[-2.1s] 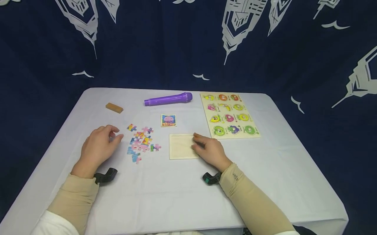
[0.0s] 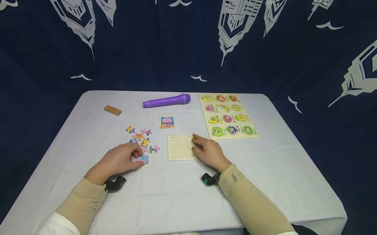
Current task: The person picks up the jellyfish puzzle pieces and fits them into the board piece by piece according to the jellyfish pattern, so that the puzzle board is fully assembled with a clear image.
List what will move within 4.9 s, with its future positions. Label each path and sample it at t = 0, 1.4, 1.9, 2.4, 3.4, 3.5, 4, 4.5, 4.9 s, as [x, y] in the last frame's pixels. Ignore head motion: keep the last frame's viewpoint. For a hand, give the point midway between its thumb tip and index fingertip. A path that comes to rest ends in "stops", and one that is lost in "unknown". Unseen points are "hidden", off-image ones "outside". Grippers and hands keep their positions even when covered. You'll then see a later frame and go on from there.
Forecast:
left hand: [146, 161] [149, 156] [129, 142] [135, 155] [135, 152] [135, 151] [136, 152] [135, 151] [132, 149]

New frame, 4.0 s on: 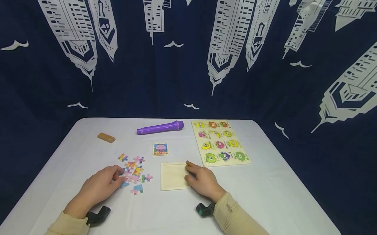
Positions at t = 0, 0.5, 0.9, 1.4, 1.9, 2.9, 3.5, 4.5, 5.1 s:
blue corner puzzle piece with pink patch: [124, 184] [124, 184] [124, 184] [123, 180] [122, 180] [120, 177] [124, 175] [159, 171] [179, 169]
left hand: [128, 177] [127, 176] [125, 174] [128, 180] [126, 182] [121, 180] [122, 178] [164, 165] [184, 164]

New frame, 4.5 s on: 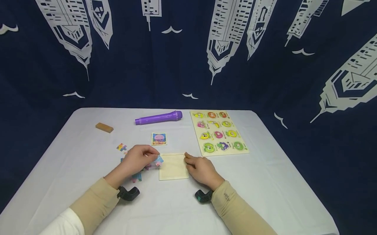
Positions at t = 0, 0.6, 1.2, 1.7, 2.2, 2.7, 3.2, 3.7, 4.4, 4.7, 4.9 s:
blue corner puzzle piece with pink patch: [158, 161] [178, 160] [181, 159] stops
left hand: [162, 156] [182, 154] [182, 161] [183, 161] [166, 184] [156, 170] [133, 167] stops

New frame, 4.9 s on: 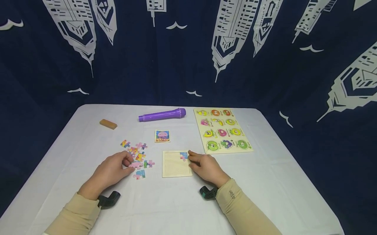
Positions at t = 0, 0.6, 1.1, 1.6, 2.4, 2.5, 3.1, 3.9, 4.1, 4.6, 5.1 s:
pink jellyfish face puzzle piece: [137, 165] [139, 163] [148, 163] [162, 159] [177, 156] [177, 155] [178, 156] stops
left hand: [137, 166] [138, 161] [148, 162] [162, 157] [177, 153] [178, 153] [178, 154] [180, 157] stops

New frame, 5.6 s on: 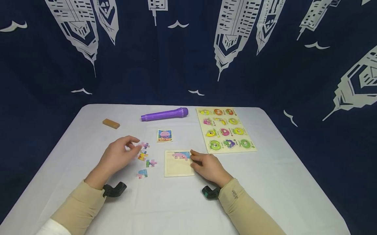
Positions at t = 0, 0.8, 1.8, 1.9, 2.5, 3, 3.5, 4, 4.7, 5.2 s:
blue corner puzzle piece with pink tab: [143, 173] [142, 172] [143, 171] [143, 172] [142, 170] [152, 164] [168, 156] [171, 155] stops
left hand: [145, 145] [147, 174] [147, 169] [147, 169] [146, 166] [153, 161] [169, 151] [173, 152] stops

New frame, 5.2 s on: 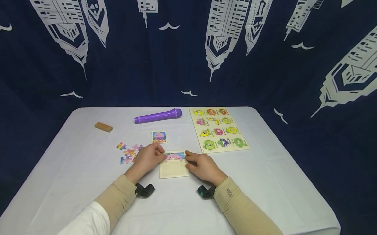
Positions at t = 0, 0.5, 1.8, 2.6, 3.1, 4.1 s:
left hand: [169, 154] [169, 157] [125, 158] [125, 159] [125, 162] [121, 162]

